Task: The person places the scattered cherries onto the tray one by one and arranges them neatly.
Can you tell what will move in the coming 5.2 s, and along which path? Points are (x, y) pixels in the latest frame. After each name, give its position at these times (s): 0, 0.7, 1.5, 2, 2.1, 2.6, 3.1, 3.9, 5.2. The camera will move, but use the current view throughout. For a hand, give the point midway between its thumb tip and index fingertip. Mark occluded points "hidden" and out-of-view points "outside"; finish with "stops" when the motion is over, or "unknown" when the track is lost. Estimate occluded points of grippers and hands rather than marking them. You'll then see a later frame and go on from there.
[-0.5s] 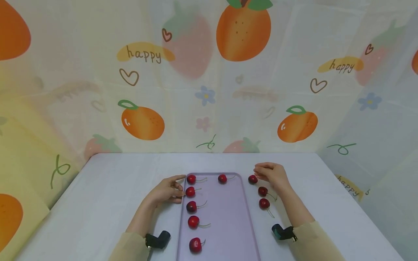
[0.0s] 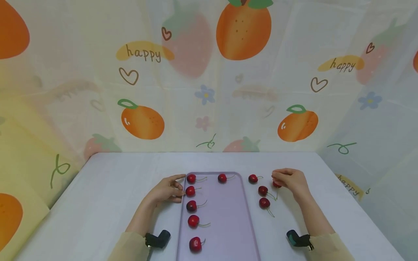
red cherry with stem: (276, 184) (276, 184) (276, 184) (278, 184) (278, 184) (274, 183) (272, 179) (261, 173) (230, 181)
right hand: (269, 171) (276, 185) (274, 193) (274, 193) (274, 193) (274, 193) (274, 188) (263, 182) (236, 185)

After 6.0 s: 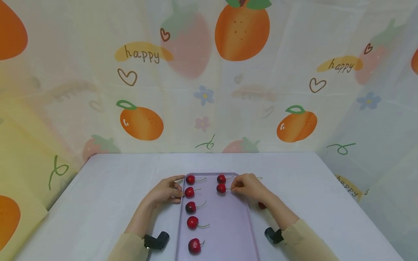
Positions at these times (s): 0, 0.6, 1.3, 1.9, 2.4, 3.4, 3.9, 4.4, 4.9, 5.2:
right hand: (228, 190) (227, 191) (230, 186) (244, 180) (258, 180) (266, 192) stops

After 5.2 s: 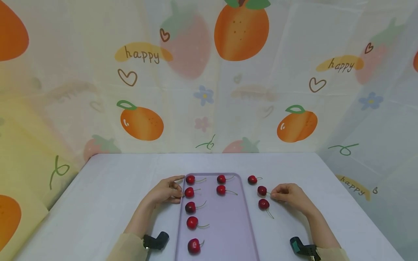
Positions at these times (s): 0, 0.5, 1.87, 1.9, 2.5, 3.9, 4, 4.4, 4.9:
dark red cherry with stem: (262, 191) (257, 187) (233, 191) (232, 191) (225, 198) (222, 204) stops
right hand: (266, 194) (262, 190) (240, 193) (239, 193) (232, 199) (229, 203) (229, 203) (228, 203) (232, 197)

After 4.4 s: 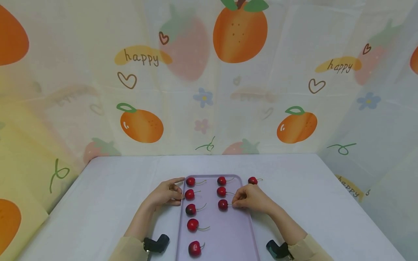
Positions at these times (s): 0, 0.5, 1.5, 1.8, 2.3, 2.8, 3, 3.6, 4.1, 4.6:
right hand: (229, 204) (232, 198) (258, 178) (261, 175) (257, 174) (257, 178) stops

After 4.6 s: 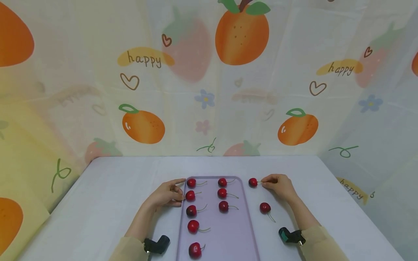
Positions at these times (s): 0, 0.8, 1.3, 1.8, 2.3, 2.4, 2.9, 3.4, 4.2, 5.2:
red cherry with stem: (253, 183) (252, 181) (250, 179) (246, 183) (238, 193) (236, 196) (230, 208) (227, 216) (226, 221) (226, 223)
right hand: (258, 182) (257, 181) (256, 181) (252, 184) (244, 194) (243, 197) (237, 209) (234, 216) (233, 220) (233, 220)

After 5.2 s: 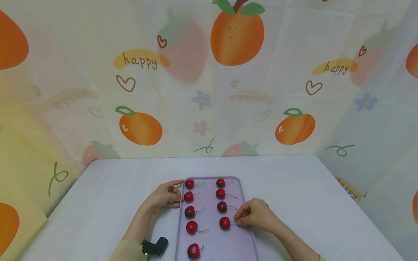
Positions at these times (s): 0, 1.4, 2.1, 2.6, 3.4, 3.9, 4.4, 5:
dark red cherry with stem: (263, 208) (263, 208) (263, 208) (263, 208) (263, 206) (259, 207) (256, 207) (246, 211)
right hand: (231, 220) (257, 196) (264, 204) (266, 216) (265, 217) (264, 215) (262, 215) (254, 218)

